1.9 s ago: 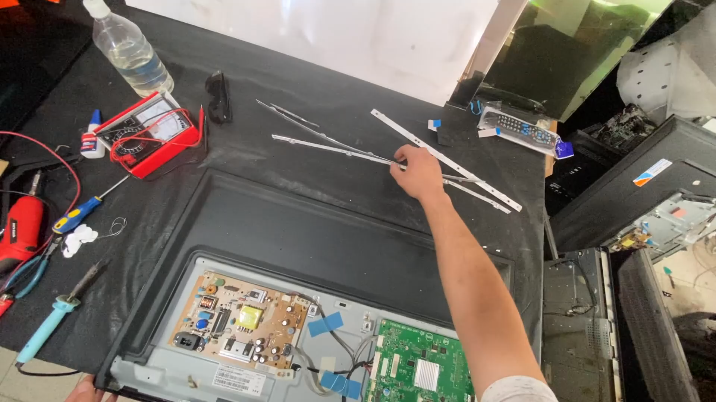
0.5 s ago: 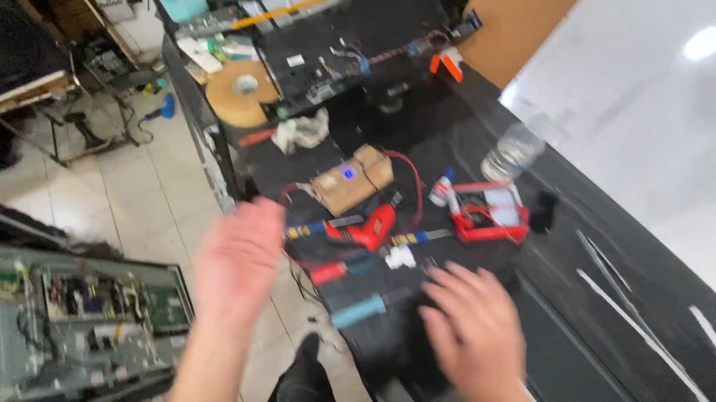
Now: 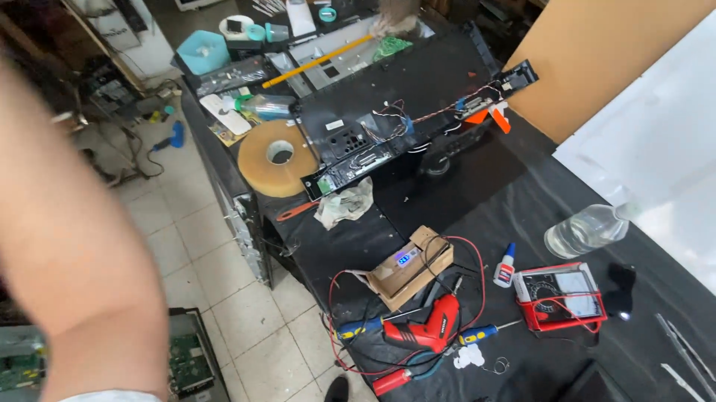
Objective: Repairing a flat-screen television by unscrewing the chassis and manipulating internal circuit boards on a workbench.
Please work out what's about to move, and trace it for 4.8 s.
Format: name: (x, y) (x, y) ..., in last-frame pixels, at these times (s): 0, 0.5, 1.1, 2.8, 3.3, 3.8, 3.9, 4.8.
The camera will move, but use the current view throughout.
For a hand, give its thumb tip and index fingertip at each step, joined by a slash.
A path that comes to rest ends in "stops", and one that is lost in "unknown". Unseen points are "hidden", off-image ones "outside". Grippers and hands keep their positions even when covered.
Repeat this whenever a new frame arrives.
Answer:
flat-screen television with exposed circuit boards: (593, 389) (593, 389) (593, 389) (593, 389) (593, 389) (593, 389) (593, 389) outside

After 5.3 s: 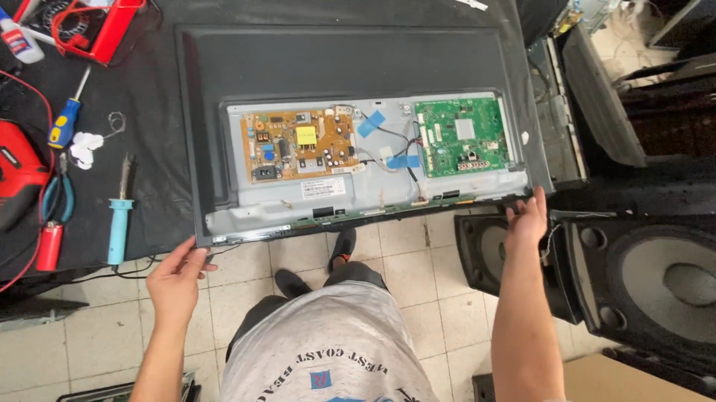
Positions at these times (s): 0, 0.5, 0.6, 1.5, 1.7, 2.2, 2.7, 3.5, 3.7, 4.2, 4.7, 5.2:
flat-screen television with exposed circuit boards: (364, 121) (361, 113) (359, 111) (370, 106) (372, 108) (369, 112) (364, 112) (362, 111) (375, 111) (359, 111) stops
left hand: (202, 253)/(192, 239) (203, 250)/(195, 236) (204, 250)/(195, 235) (207, 252)/(193, 236) (222, 251)/(190, 232) (240, 243)/(199, 222) (239, 241)/(199, 222) (230, 246)/(190, 229) (233, 246)/(198, 235) (173, 274)/(160, 275) (34, 248)/(22, 244) (14, 250)/(13, 247)
right hand: (533, 200)/(538, 189) (526, 198)/(535, 184) (526, 198)/(535, 183) (537, 194)/(536, 182) (534, 195)/(536, 184) (398, 216)/(422, 189) (400, 216)/(429, 183) (480, 205)/(530, 174) (485, 186)/(530, 157) (352, 69)/(343, 55) (51, 106)/(48, 104) (29, 86)/(26, 84)

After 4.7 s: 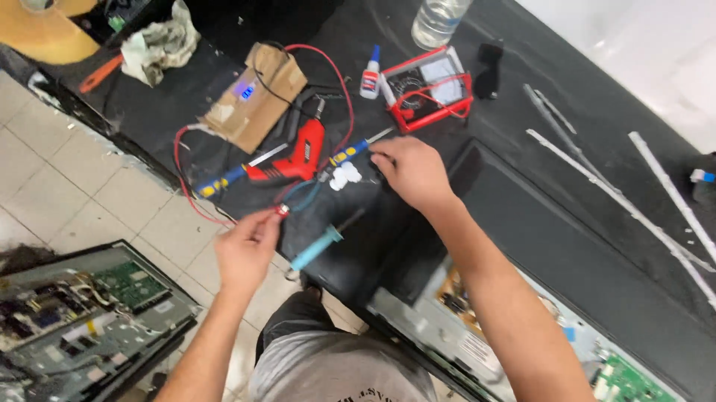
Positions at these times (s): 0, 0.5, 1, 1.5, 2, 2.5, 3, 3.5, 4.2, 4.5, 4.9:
bunch of small dark screws: hidden hidden hidden hidden (367, 85) (339, 94) (272, 178) (243, 187) (328, 221) (368, 237) (424, 259)
left hand: (277, 220)/(274, 213) (263, 208)/(262, 203) (252, 197)/(252, 191) (246, 196)/(245, 191) (244, 194)/(246, 190) (250, 169)/(274, 168) (268, 146)/(290, 151) (250, 155)/(279, 150) (287, 187)/(324, 153) (302, 147)/(320, 156) (361, 150)/(354, 144)
right hand: (377, 157)/(374, 151) (357, 112)/(358, 110) (348, 105)/(340, 108) (357, 108)/(357, 114) (367, 90)/(365, 89) (336, 106)/(338, 96) (314, 118)/(306, 121) (353, 106)/(356, 107) (316, 161)/(308, 160) (367, 181)/(360, 202) (464, 233)/(458, 225)

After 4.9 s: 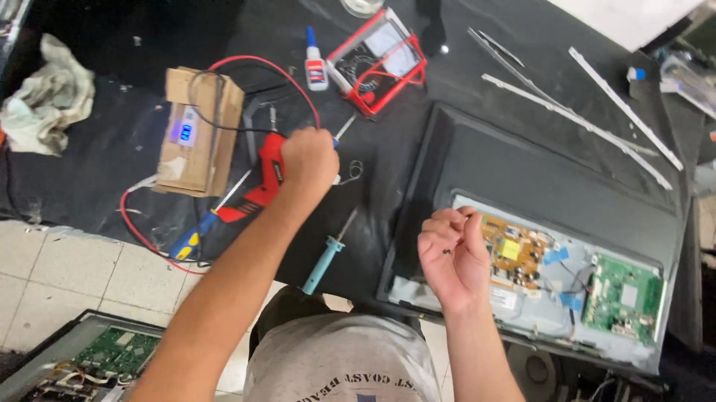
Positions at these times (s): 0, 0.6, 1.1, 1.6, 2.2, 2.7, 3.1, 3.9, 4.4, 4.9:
small blue and yellow screwdriver: (335, 141) (403, 351) outside outside (365, 396) (371, 392) (372, 357) (374, 347) (375, 351) (372, 346)
left hand: (329, 150)/(320, 146) (397, 356)/(390, 339) outside outside (369, 392)/(361, 380) (376, 389)/(367, 377) (376, 357)/(367, 344) (370, 346)/(375, 342) (356, 355)/(373, 350) (355, 366)/(368, 354)
right hand: (476, 215)/(468, 209) (449, 302)/(438, 307) (453, 367)/(440, 372) (411, 355)/(407, 359) (397, 331)/(386, 339) (395, 329)/(383, 332) (385, 313)/(375, 304) (384, 313)/(374, 303) (378, 317)/(373, 318) (378, 320)/(376, 323)

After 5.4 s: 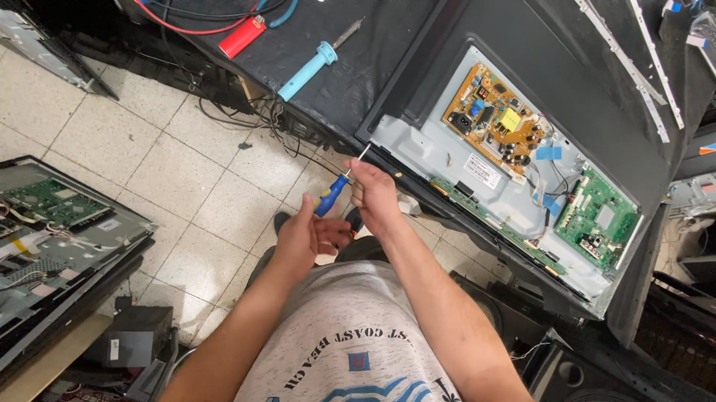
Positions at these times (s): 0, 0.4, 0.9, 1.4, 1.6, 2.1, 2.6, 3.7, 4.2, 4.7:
small blue and yellow screwdriver: (342, 181) (346, 181) (343, 181) (343, 181) (343, 178) (374, 236) (439, 301) (317, 268) (287, 229) (306, 215)
bunch of small dark screws: hidden hidden hidden hidden (396, 233) hidden hidden hidden hidden (441, 56)
left hand: (317, 200)/(334, 203) (336, 207)/(327, 187) (346, 210)/(324, 195) (331, 184)/(348, 194) (334, 185)/(338, 189) (359, 241)/(362, 250) (426, 311)/(427, 307) (303, 274)/(316, 290) (271, 238)/(291, 246) (288, 224)/(300, 233)
right hand: (351, 161)/(347, 166) (351, 163)/(349, 169) (347, 161)/(345, 172) (377, 189)/(373, 185) (396, 214)/(389, 198) (445, 224)/(442, 222) (484, 253)/(477, 255) outside/(379, 8) outside (455, 55)/(427, 5)

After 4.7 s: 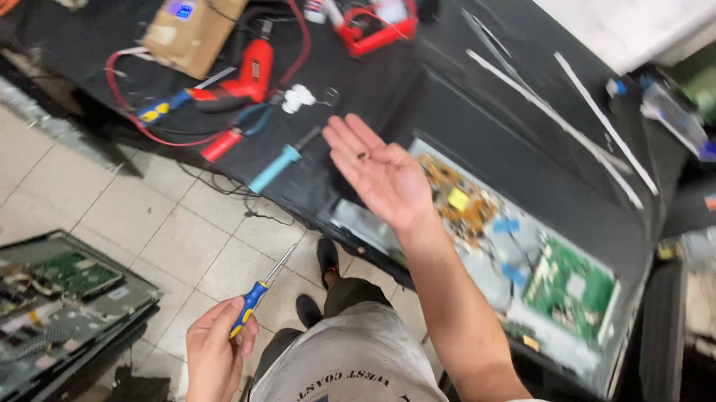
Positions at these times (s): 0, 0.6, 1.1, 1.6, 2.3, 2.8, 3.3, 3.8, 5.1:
small blue and yellow screwdriver: (258, 291) (313, 328) (358, 340) (365, 362) (345, 386) (352, 359) (355, 300) (357, 306) (358, 288)
bunch of small dark screws: (361, 156) (415, 285) hidden hidden hidden hidden hidden hidden hidden
left hand: (240, 301)/(252, 309) (295, 335)/(307, 340) (342, 346)/(351, 351) (350, 370)/(355, 367) (342, 399)/(339, 386) (351, 371)/(351, 358) (349, 306)/(352, 296) (353, 312)/(355, 302) (351, 297)/(356, 296)
right hand: (370, 156)/(348, 119) (435, 257)/(403, 250) (422, 296)/(429, 322) (416, 316)/(402, 312) (378, 318)/(366, 322) (374, 300)/(362, 299) (373, 267)/(359, 256) (378, 272)/(364, 258) (371, 264)/(357, 259)

